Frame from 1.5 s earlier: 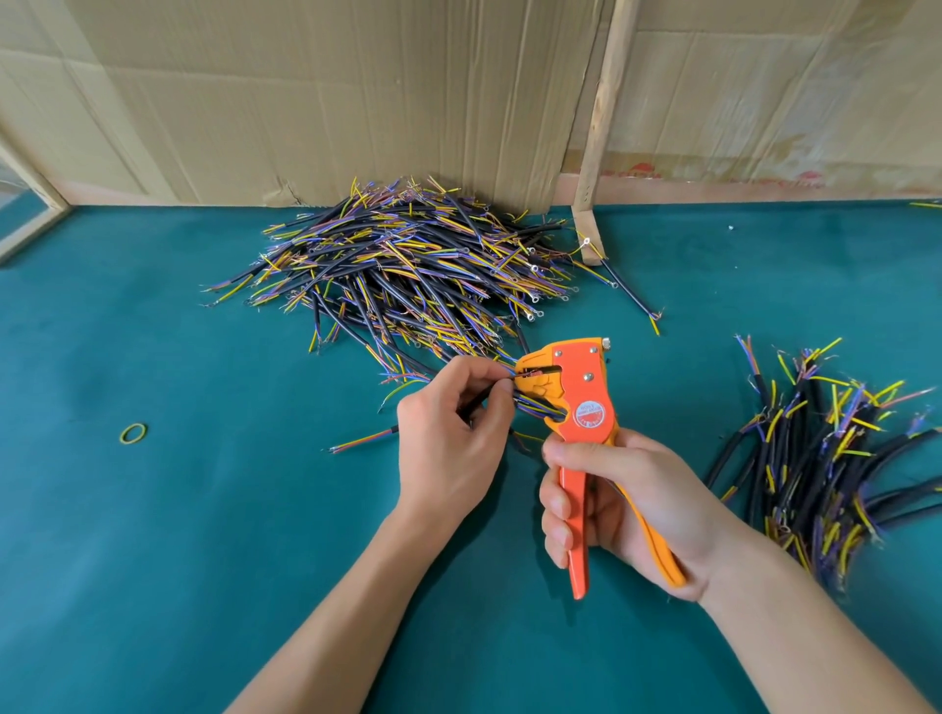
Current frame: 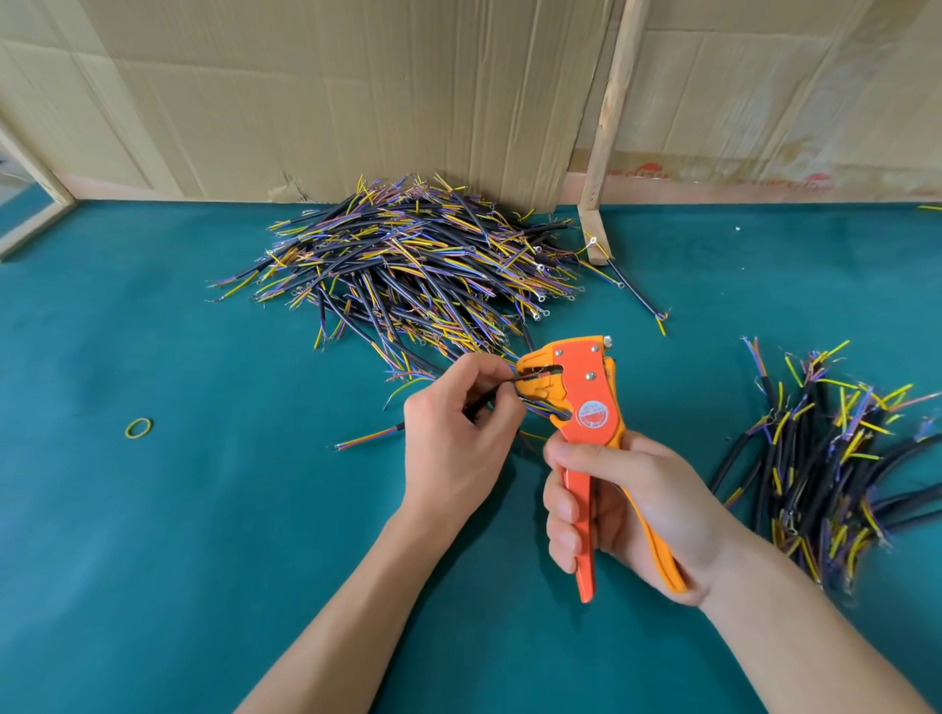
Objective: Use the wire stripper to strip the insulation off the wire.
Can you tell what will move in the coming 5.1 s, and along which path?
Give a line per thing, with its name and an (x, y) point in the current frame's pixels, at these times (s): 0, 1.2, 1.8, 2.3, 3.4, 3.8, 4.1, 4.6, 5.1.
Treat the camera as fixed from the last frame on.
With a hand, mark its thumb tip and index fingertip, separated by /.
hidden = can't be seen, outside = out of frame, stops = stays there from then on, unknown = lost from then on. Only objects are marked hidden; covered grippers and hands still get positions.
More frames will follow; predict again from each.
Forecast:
orange wire stripper: (590, 428) (624, 415) (591, 432) (588, 433) (591, 431) (603, 424) (592, 426) stops
short black cable with colored wires: (483, 397) (462, 391) (473, 395) (475, 397) (477, 398) (480, 402) (481, 399) (477, 398) (470, 390)
left hand: (503, 390)/(513, 385) (479, 377)/(491, 375) (489, 381)/(503, 379) (491, 383)/(508, 382) (495, 386)/(509, 380) (502, 389)/(513, 389) (503, 385)/(510, 387) (502, 373)/(509, 379) (491, 369)/(504, 370)
right hand: (538, 454)/(551, 461) (571, 410)/(564, 443) (548, 480)/(535, 463) (542, 476)/(533, 465) (539, 446)/(551, 475) (543, 437)/(570, 467) (545, 460)/(538, 457) (545, 462)/(529, 452) (547, 467)/(530, 454)

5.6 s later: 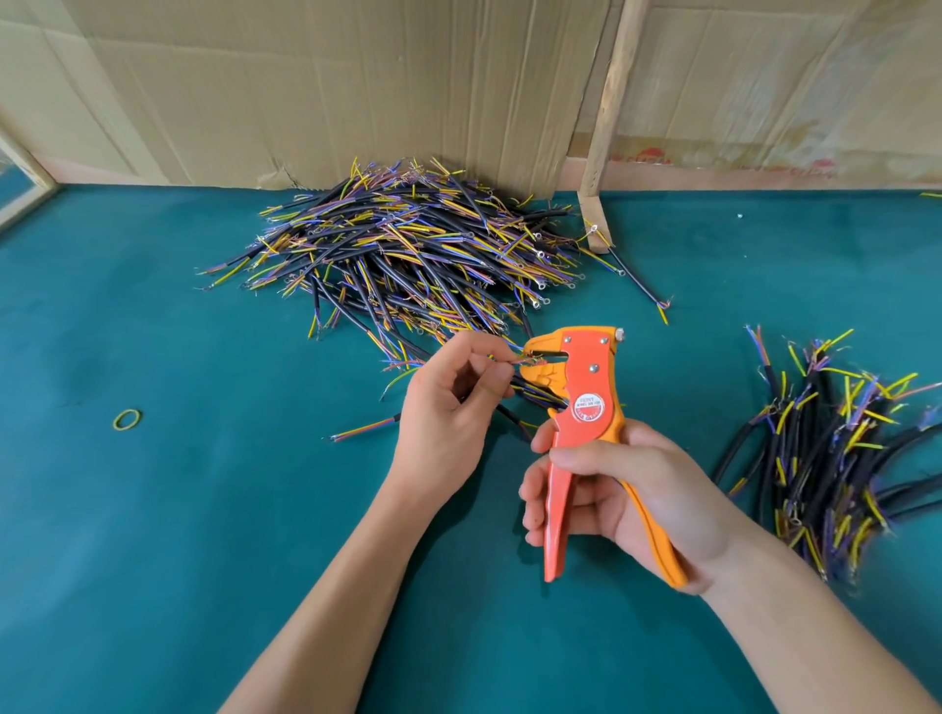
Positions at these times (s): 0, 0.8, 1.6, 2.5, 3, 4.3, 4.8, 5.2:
orange wire stripper: (587, 420) (590, 420) (592, 420) (591, 417) (591, 420) (593, 420) (594, 419) (607, 412)
right hand: (545, 465)/(529, 452) (538, 442)/(548, 460) (541, 443)/(549, 462) (541, 444)/(553, 462) (543, 448)/(548, 460) (544, 435)/(544, 464) (544, 436)/(553, 468) (552, 422)/(577, 464)

